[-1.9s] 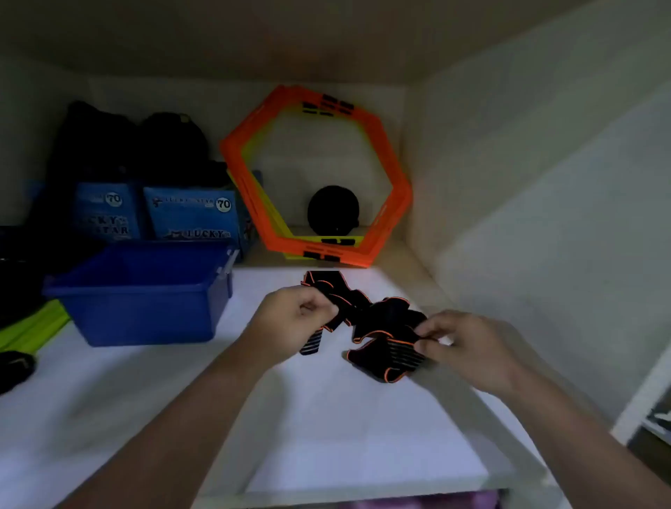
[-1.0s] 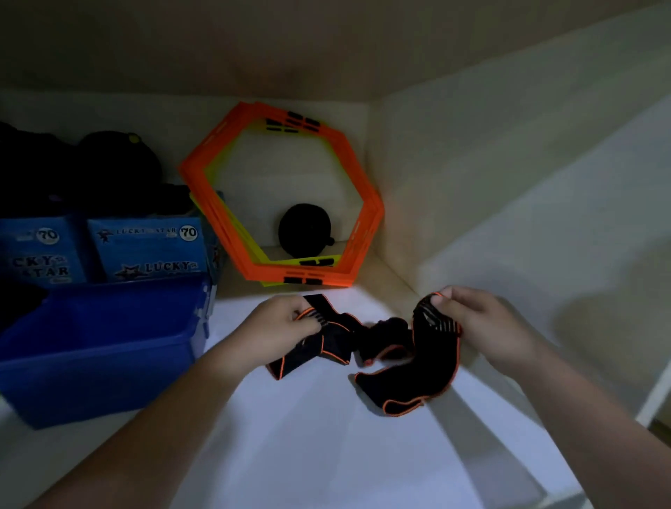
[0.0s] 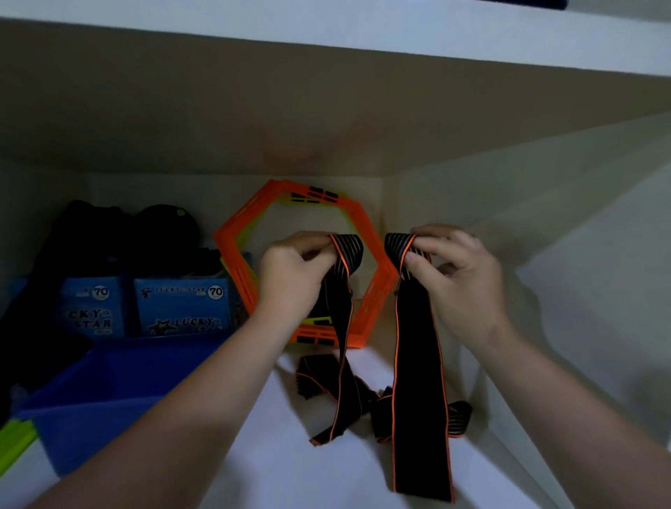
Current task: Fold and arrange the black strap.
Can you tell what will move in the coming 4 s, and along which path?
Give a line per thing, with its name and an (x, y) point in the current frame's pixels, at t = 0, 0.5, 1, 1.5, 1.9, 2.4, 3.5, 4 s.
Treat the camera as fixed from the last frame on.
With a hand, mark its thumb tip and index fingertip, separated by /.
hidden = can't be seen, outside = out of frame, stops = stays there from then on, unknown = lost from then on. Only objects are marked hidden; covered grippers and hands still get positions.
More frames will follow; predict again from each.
black strap with orange edges: (417, 404) (374, 389) (358, 374) (376, 369) (364, 369) (358, 372) (351, 365) (342, 356)
left hand: (332, 248)/(341, 244) (346, 239)/(339, 223) (358, 243)/(347, 243) (366, 279)/(366, 247) (344, 260)/(365, 233) (341, 253)/(358, 244) (348, 281)/(390, 288) (350, 315)/(385, 302)
right hand: (410, 254)/(406, 242) (385, 254)/(407, 253) (373, 278)/(388, 274) (371, 248)/(388, 243) (370, 261)/(385, 247) (361, 263)/(371, 261) (360, 227)/(370, 240) (353, 231)/(358, 243)

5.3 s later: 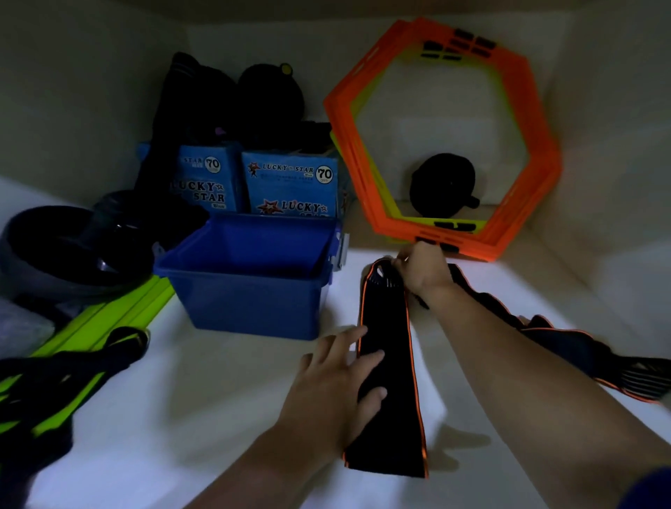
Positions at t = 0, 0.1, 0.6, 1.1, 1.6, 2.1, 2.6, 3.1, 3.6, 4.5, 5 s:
black strap with orange edges: (390, 367) (390, 369) (388, 365) (390, 373) (392, 368) (387, 358) (400, 367) (407, 369) (412, 371) (428, 370) (446, 370)
left hand: (384, 390)/(382, 345) (383, 388)/(384, 353) (380, 382)/(382, 349) (362, 454)/(388, 410) (369, 403)/(377, 371) (378, 441)/(384, 413) (385, 414)/(403, 412) (382, 387)/(366, 412) (392, 383)/(391, 348) (398, 343)/(387, 373) (438, 377)/(440, 352)
right hand: (394, 261)/(402, 270) (397, 263)/(398, 265) (425, 490)/(397, 395) (425, 487)/(396, 415) (420, 404)/(426, 414) (416, 412)/(404, 396) (430, 454)/(426, 418) (432, 387)/(464, 410) (436, 393)/(435, 373) (453, 363)/(474, 402) (476, 387)/(474, 307)

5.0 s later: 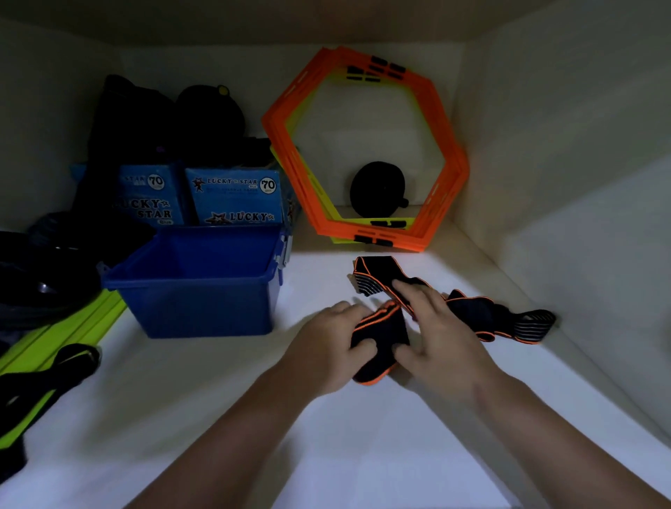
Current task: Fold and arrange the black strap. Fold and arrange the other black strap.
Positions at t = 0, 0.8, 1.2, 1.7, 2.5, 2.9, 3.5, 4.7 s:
black strap with orange edges: (382, 341) (532, 342) outside outside outside outside (645, 341) (645, 341)
black strap with orange edges: (459, 307) (459, 307) (459, 307) (459, 307) (459, 307) (459, 307) (442, 310) (404, 329)
left hand: (369, 342)/(372, 324) (455, 335)/(446, 301) (577, 372)/(566, 348) (587, 372)/(588, 352) (604, 374)/(595, 353) (551, 330)/(544, 318) (437, 322)/(427, 297) (338, 284)/(325, 295)
right hand: (400, 346)/(393, 283) (486, 347)/(477, 339) (628, 392)/(627, 365) (611, 438)/(650, 401) (610, 416)/(646, 384) (587, 375)/(628, 354) (482, 335)/(477, 312) (486, 318)/(474, 323)

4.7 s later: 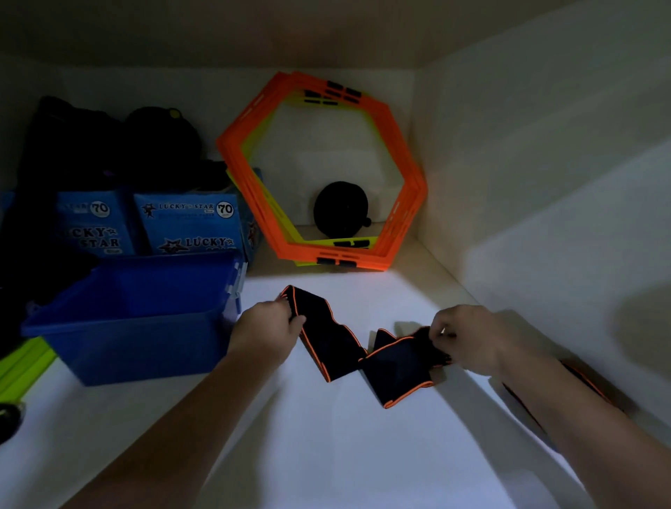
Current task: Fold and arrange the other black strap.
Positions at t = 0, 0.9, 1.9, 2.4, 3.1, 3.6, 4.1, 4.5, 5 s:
black strap with orange edges: (365, 357) (362, 351) (345, 246) (373, 246) (377, 249) (348, 258) (378, 258) (407, 267) (374, 305)
left hand: (297, 313)/(284, 324) (353, 259)/(372, 257) (319, 119)/(341, 111) (340, 91)/(335, 59) (361, 90)/(380, 111) (343, 114)/(374, 84) (350, 132)/(396, 160) (409, 219)/(433, 208) (364, 358)/(390, 329)
right hand: (445, 340)/(434, 346) (388, 250)/(387, 247) (421, 96)/(372, 80) (391, 94)/(409, 90) (368, 88)/(375, 64) (367, 132)/(382, 110) (370, 101)/(376, 113) (422, 102)/(428, 118) (392, 157)/(394, 169)

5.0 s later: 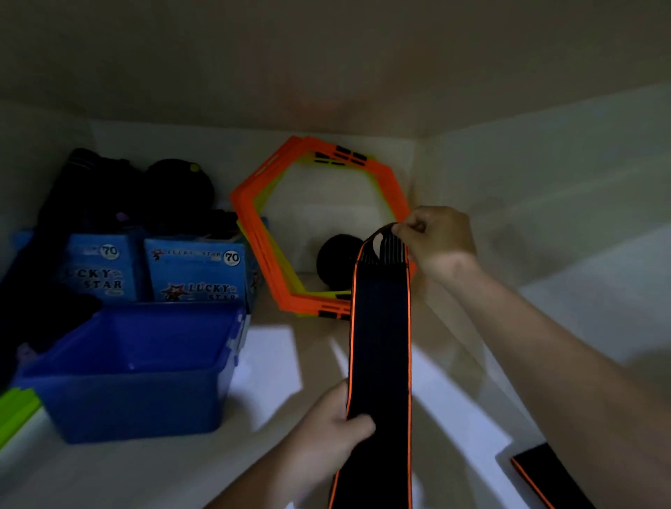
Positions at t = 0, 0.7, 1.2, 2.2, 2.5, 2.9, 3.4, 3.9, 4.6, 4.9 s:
black strap with orange edges: (380, 373) (347, 462) (339, 475) (339, 455) (336, 451) (336, 443) (338, 459) (340, 444) (338, 439) (343, 436)
left hand: (368, 430)/(395, 399) (338, 467)/(345, 424) outside (315, 471)/(311, 485) (319, 470)/(306, 472) (304, 498)/(332, 457) (313, 462)/(305, 484) (315, 434)/(308, 439) (309, 428)/(315, 433) (314, 426)/(316, 426)
right hand: (398, 225)/(401, 236) (357, 345)/(362, 338) outside (368, 481)/(369, 487) (364, 481)/(370, 464) (365, 478)/(349, 451) (367, 493)/(368, 481) (360, 442)/(377, 461) (366, 425)/(380, 455) (372, 425)/(386, 451)

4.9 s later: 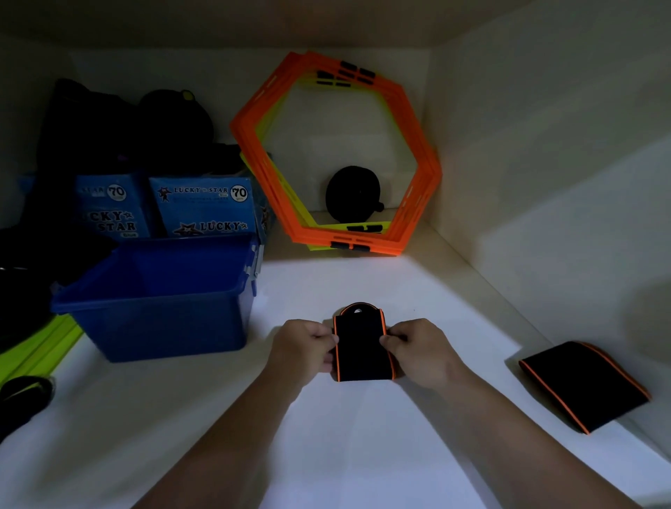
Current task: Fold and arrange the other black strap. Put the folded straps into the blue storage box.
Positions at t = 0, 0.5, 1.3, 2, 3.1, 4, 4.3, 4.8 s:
black strap with orange edges: (362, 343) (438, 330) (507, 322) hidden (513, 317) stops
blue plastic storage box: (163, 299) (163, 299) (163, 299) (163, 299) (240, 293) (304, 336) stops
left hand: (333, 340)/(335, 341) (414, 324)/(411, 313) (493, 322)/(497, 313) (404, 263)/(394, 250) (168, 316)/(157, 289) (221, 402)/(210, 338) (256, 369)/(250, 319) (554, 319)/(536, 281)
right hand: (388, 337)/(402, 357) (468, 322)/(480, 333) (545, 315)/(546, 314) (416, 260)/(428, 255) (290, 298)/(288, 289) (396, 357)/(390, 318) (419, 344)/(422, 302) (587, 343)/(575, 316)

